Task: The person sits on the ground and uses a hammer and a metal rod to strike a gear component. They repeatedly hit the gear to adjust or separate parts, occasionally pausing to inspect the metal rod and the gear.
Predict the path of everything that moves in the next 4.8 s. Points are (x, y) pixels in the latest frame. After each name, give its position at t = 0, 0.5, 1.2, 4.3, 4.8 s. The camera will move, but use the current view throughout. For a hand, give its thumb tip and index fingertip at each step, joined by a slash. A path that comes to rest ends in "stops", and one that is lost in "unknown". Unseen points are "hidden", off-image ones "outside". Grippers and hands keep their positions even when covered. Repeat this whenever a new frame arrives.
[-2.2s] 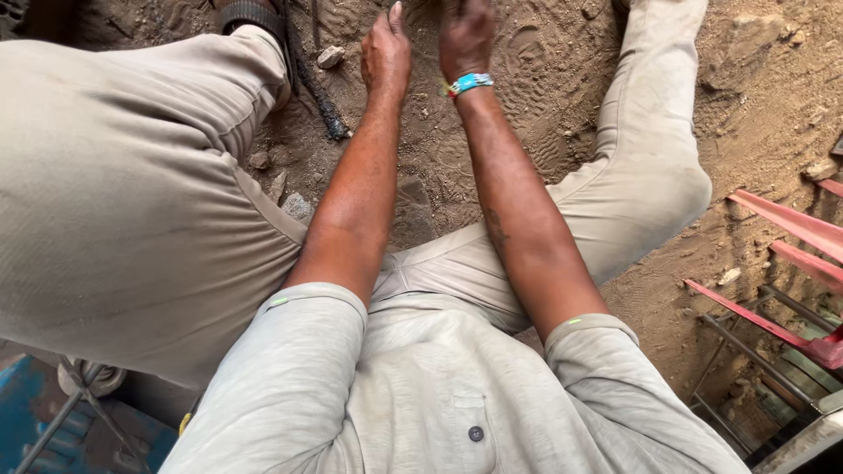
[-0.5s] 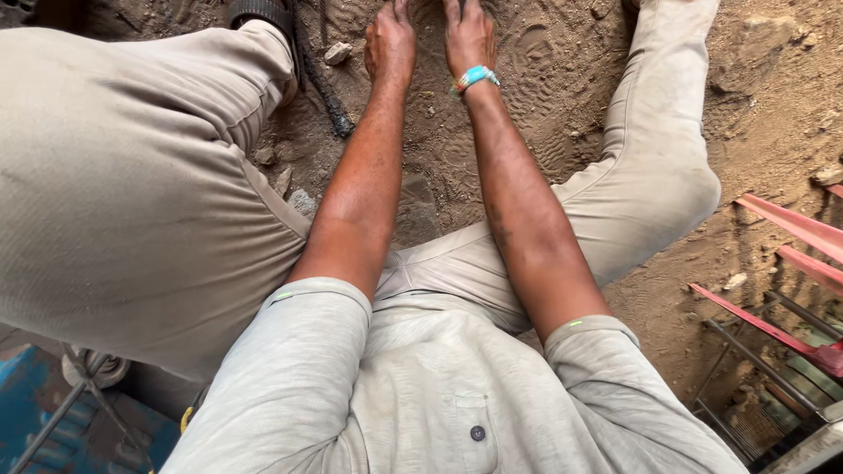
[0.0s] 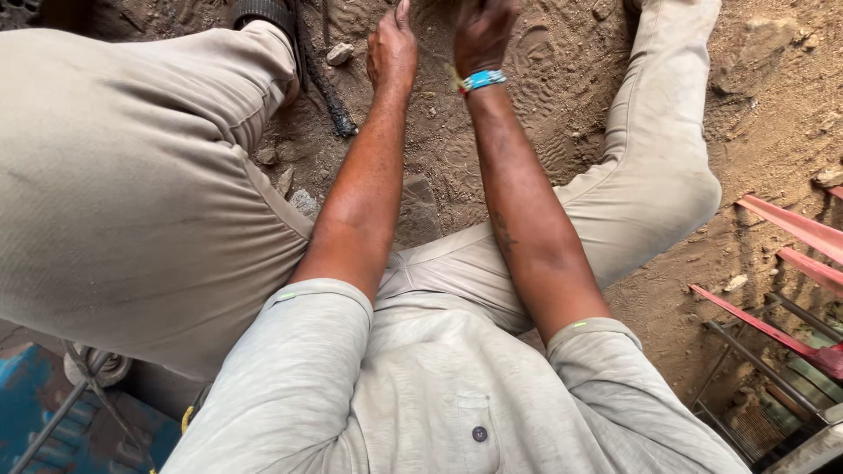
left hand: outside/(398, 5) outside/(396, 7) outside outside/(417, 31) outside/(416, 23)
right hand: outside outside outside/(457, 10) unknown

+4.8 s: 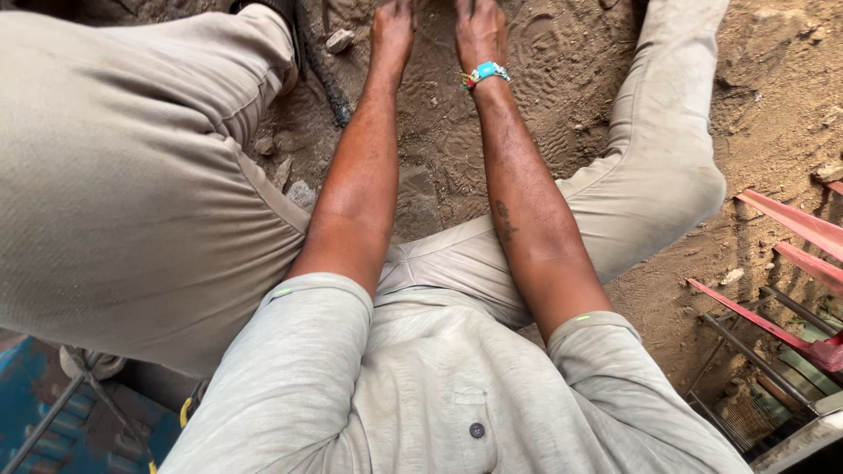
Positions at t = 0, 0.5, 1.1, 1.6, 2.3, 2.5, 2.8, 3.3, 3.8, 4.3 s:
left hand: outside/(418, 8) outside/(411, 17) outside/(405, 13) outside/(406, 2) outside/(404, 14) outside/(404, 13) outside outside outside outside

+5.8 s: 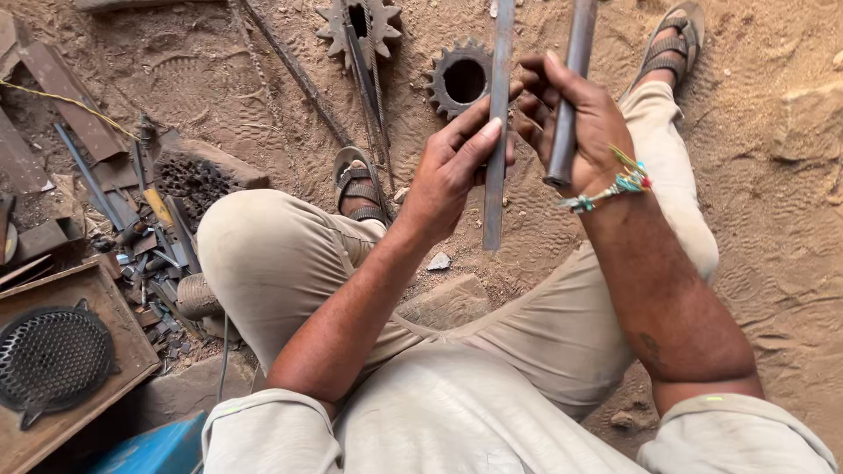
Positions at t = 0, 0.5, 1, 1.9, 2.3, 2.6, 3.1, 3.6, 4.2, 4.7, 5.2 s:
hammer with metal handle: (578, 53) (592, 54) (591, 61) (626, 80) (630, 105) (637, 115) (638, 116) (640, 120) (626, 125) (581, 140) (625, 132)
flat metal rod: (499, 105) (528, 111) (526, 115) (575, 127) (581, 128) (582, 131) (574, 132) (567, 136) (558, 129) (466, 220) (509, 144)
left hand: (495, 129)/(508, 90) (515, 165)/(531, 131) (501, 173)/(514, 146) (555, 211)/(557, 190) (569, 212)/(562, 179) (560, 215)/(554, 183) (547, 217)/(546, 179) (532, 218)/(542, 171) (531, 198)/(533, 168) (459, 136)/(508, 148) (473, 157)/(508, 131)
right hand: (562, 53)/(535, 65) (576, 34)/(558, 44) (576, 33)/(566, 47) (629, 45)/(603, 42) (636, 42)/(614, 47) (644, 52)/(623, 56) (641, 58)/(639, 54) (647, 61)/(634, 59) (628, 72)/(617, 69) (572, 91)/(559, 106) (635, 70)/(615, 96)

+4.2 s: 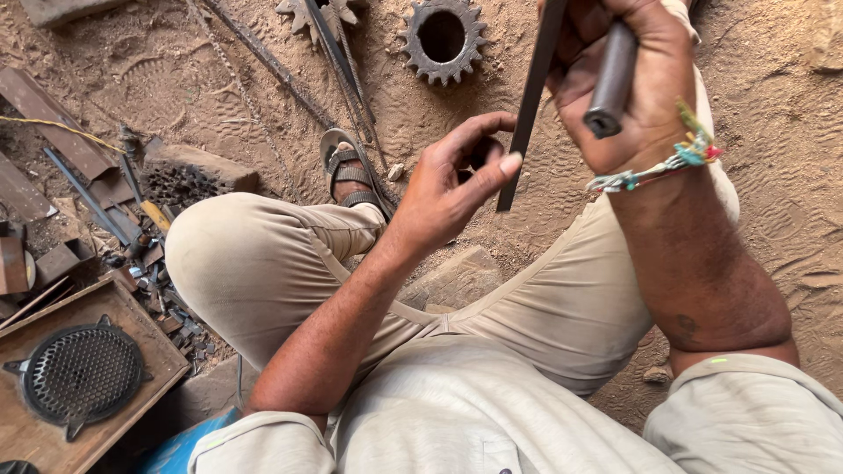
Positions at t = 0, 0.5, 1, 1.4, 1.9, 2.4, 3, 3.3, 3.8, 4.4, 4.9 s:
hammer with metal handle: (616, 55) (563, 82) (619, 63) (577, 89) (545, 94) (487, 92) (518, 84) (522, 93) (511, 103) (517, 112) (521, 118)
flat metal rod: (536, 72) (448, 193) (478, 100) (481, 109) (482, 157) (455, 65) (474, 104) (486, 102) (476, 104) (481, 117) (483, 124)
left hand: (514, 159)/(516, 124) (423, 99)/(487, 105) (435, 122)/(480, 85) (434, 119)/(474, 77) (414, 114)/(477, 89) (420, 100)/(446, 78) (461, 123)/(474, 121) (461, 131)/(495, 141) (457, 125)/(485, 138) (472, 139)/(486, 146) (476, 146)/(486, 152)
right hand: outside (545, 23)/(532, 44) outside/(602, 21) (553, 20)/(552, 42) (510, 49)/(502, 44) (470, 102)/(453, 111) (493, 73)/(483, 74) (499, 59)/(477, 84) (496, 70)/(470, 83) (497, 76)/(458, 81) (498, 84)/(466, 76)

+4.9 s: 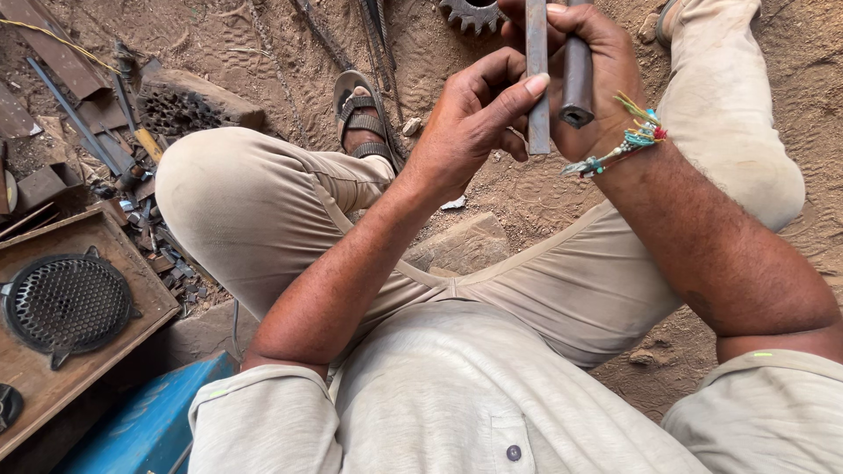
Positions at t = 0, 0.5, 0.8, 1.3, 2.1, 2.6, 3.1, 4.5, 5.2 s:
hammer with metal handle: (578, 59) (632, 35) (638, 34) (624, 58) (554, 58) (561, 30) (562, 15) (578, 19) (567, 26)
flat metal rod: (537, 59) (490, 44) (502, 39) (467, 33) hidden hidden hidden hidden hidden
left hand: (532, 80)/(537, 92) (493, 61)/(488, 65) (500, 57)/(496, 62) (468, 41)/(461, 25) (457, 59)/(462, 29) (461, 57)/(466, 50) (458, 58)/(462, 48) (447, 63)/(441, 83) (460, 60)/(470, 43)
right hand: (560, 14)/(524, 3) outside/(610, 15) outside/(618, 17) (616, 16)/(607, 38) (543, 106)/(562, 111) (551, 56)/(562, 68) (546, 26)/(552, 33) (560, 37)/(563, 47) (556, 35)/(564, 57)

